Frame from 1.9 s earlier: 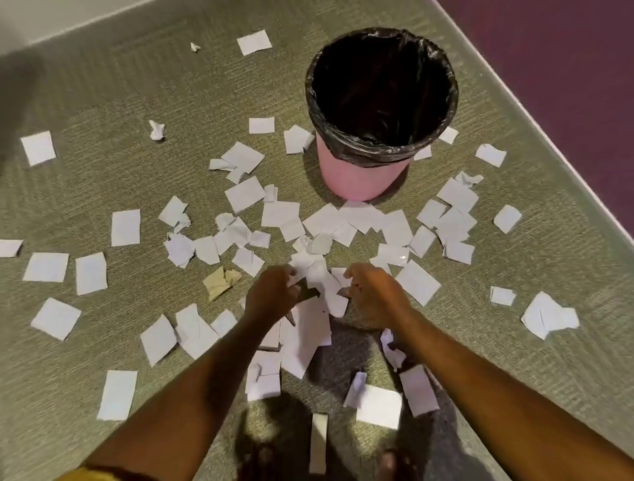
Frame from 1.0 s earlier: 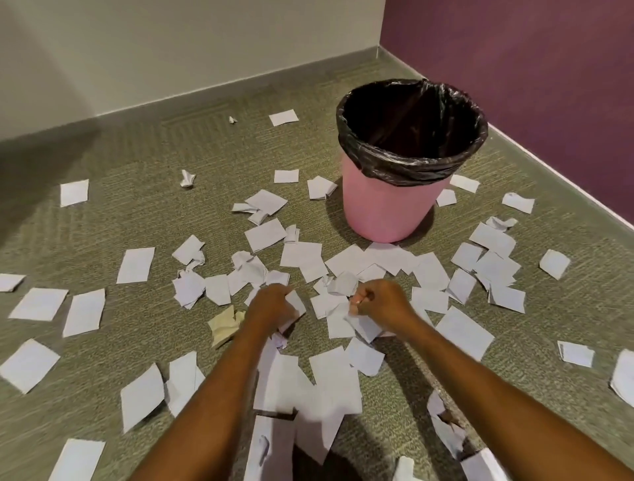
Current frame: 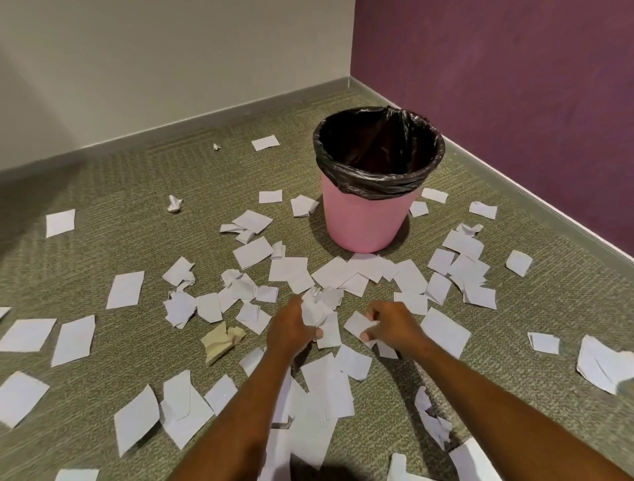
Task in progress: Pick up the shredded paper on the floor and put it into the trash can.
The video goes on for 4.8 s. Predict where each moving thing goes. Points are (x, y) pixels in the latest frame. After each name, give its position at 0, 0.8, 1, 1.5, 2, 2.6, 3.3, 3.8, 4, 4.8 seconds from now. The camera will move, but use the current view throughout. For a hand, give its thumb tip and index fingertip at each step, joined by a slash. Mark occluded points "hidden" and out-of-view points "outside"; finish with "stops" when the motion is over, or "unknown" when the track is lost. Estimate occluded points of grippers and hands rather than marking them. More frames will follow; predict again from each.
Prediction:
bunch of white paper scraps: (312, 311) (344, 144) (371, 137) hidden hidden hidden hidden hidden hidden hidden
bunch of white paper scraps: (363, 327) (398, 137) (405, 140) hidden hidden hidden hidden hidden hidden hidden
bunch of white paper scraps: (330, 384) (330, 384) (330, 384) (330, 384) (330, 384) (330, 383) (325, 335) (365, 162) (390, 152) hidden
left hand: (321, 335)/(302, 309) (378, 135)/(373, 140) (361, 89)/(385, 120) (338, 133)/(354, 159) (308, 351)/(301, 343) (322, 375)/(307, 375) (311, 316)/(307, 326) (318, 159)/(330, 177) (318, 147)/(329, 170) (233, 330)/(230, 322)
right hand: (364, 342)/(376, 326) (407, 120)/(393, 136) (435, 101)/(397, 118) (393, 136)/(382, 142) (339, 332)/(341, 319) (357, 365)/(361, 357) (321, 329)/(330, 314) (371, 164)/(372, 171) (401, 125)/(397, 134) (345, 204)/(343, 199)

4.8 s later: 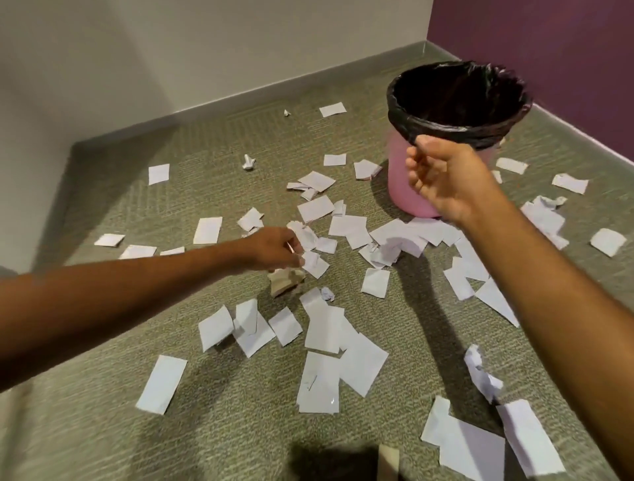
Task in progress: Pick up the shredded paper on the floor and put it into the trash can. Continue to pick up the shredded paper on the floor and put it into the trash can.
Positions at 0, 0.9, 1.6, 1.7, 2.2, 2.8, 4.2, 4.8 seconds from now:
white paper piece: (363, 364) (358, 366) (375, 405) (374, 413) outside (380, 449) hidden hidden
beige paper strip: (388, 463) (388, 463) (388, 463) (388, 463) (388, 463) (365, 477) hidden hidden
left hand: (300, 263)/(297, 256) (314, 286)/(308, 282) (299, 393)/(293, 370) (292, 383)/(294, 369) (319, 403)/(310, 372) (325, 397)/(307, 380) (444, 26)/(442, 86) (493, 80)/(487, 131)
right hand: (417, 148)/(415, 145) (369, 372)/(366, 343) (382, 403)/(367, 386) (383, 413)/(366, 397) (399, 477)/(357, 444) (391, 442)/(371, 424) (507, 69)/(496, 96) (550, 127)/(543, 128)

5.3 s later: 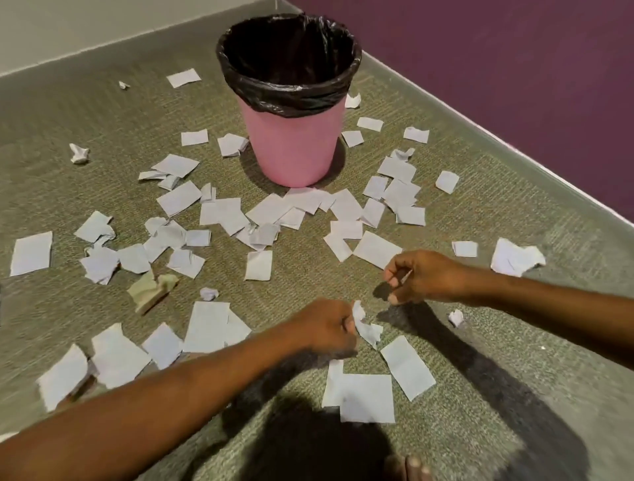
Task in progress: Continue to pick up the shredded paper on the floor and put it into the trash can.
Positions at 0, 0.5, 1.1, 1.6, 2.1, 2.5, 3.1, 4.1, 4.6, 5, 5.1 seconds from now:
bunch of white paper scraps: (367, 398) (371, 397) (369, 347) (382, 332) (370, 305) (367, 304) (326, 151) hidden hidden hidden hidden
white paper piece: (407, 367) (407, 368) (413, 352) (442, 333) (418, 313) (402, 297) (380, 150) hidden hidden hidden hidden
left hand: (358, 344)/(346, 335) (364, 408)/(357, 369) (358, 352)/(354, 341) (368, 330)/(367, 315) (361, 310)/(350, 304) (356, 301)/(351, 294) (337, 164)/(335, 170) outside/(262, 32) (172, 116)/(183, 127) (86, 313)/(82, 316) (50, 361)/(40, 362)
right hand: (396, 305)/(390, 286) (413, 374)/(388, 334) (410, 351)/(417, 336) (442, 330)/(447, 310) (425, 319)/(438, 307) (407, 302)/(414, 290) (373, 157)/(373, 150) outside/(323, 26) (241, 94)/(235, 100) (187, 248)/(188, 247) (187, 281)/(185, 279)

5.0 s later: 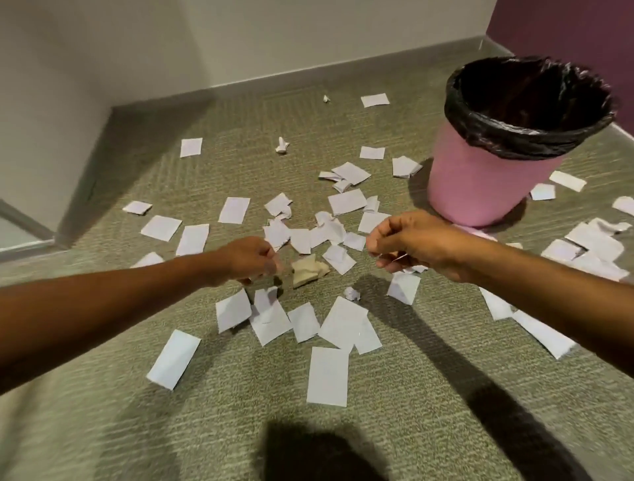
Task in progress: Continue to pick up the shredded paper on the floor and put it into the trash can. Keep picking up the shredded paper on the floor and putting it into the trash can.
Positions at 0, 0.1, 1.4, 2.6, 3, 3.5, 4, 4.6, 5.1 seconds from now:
bunch of white paper scraps: (173, 359) (173, 359) (190, 337) (220, 315) (243, 305) (313, 244) (444, 118) hidden hidden
bunch of white paper scraps: (328, 376) (328, 376) (324, 378) (347, 323) (346, 324) (383, 229) (494, 103) hidden hidden
left hand: (272, 271)/(268, 272) (236, 295)/(230, 293) (202, 330)/(202, 320) (230, 317)/(238, 290) (253, 303)/(248, 298) (311, 231)/(305, 233) (428, 115)/(439, 117) (497, 46)/(496, 94) (374, 182)/(379, 185)
right hand: (375, 250)/(374, 250) (361, 279)/(359, 275) (336, 401)/(318, 338) (341, 327)/(363, 300) (343, 325)/(362, 299) (388, 230)/(402, 235) (493, 128)/(496, 127) (564, 92)/(548, 111) (454, 197)/(453, 192)

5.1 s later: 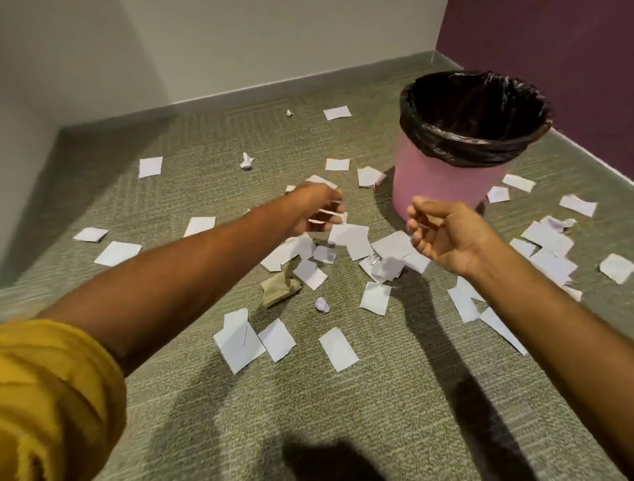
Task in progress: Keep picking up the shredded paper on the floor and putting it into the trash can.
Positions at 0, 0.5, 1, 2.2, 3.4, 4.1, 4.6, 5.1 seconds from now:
bunch of white paper scraps: (239, 341) (239, 341) (240, 344) (246, 344) (282, 327) (285, 306) (335, 232) (449, 67)
crumpled tan paper: (279, 288) (279, 288) (279, 288) (279, 288) (279, 288) (292, 289) (360, 208) (453, 97)
bunch of white paper scraps: (339, 349) (339, 349) (332, 347) (285, 324) (332, 300) (365, 295) (388, 229) (499, 82)
left hand: (336, 196)/(342, 199) (247, 283)/(249, 274) (241, 340)/(242, 303) (247, 354)/(240, 314) (283, 327)/(279, 312) (284, 308)/(274, 297) (340, 221)/(339, 231) (429, 73)/(452, 83)
right hand: (413, 208)/(412, 202) (336, 340)/(339, 317) (332, 362)/(330, 327) (284, 339)/(292, 311) (342, 315)/(339, 298) (375, 294)/(377, 285) (375, 228)/(376, 231) (482, 86)/(471, 89)

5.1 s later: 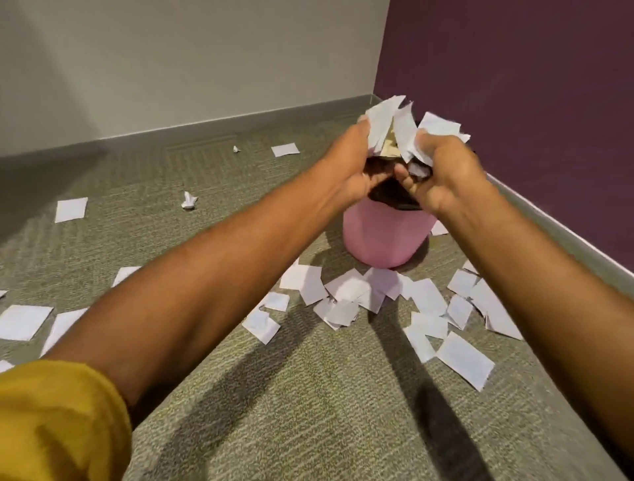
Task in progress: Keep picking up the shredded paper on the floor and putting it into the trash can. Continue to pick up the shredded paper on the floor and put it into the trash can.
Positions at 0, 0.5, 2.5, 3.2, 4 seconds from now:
bunch of white paper scraps: (382, 124) (393, 134) hidden hidden hidden
bunch of white paper scraps: (419, 343) (419, 343) (419, 343) (419, 343) (432, 327)
left hand: (365, 126)/(387, 136) (371, 107)/(401, 137) (383, 46)/(396, 96) (431, 294)/(435, 290) (440, 321)/(433, 322)
right hand: (414, 139)/(404, 141) (428, 136)/(418, 139) (478, 68)/(466, 91) (471, 202)/(467, 204) (453, 381)/(459, 340)

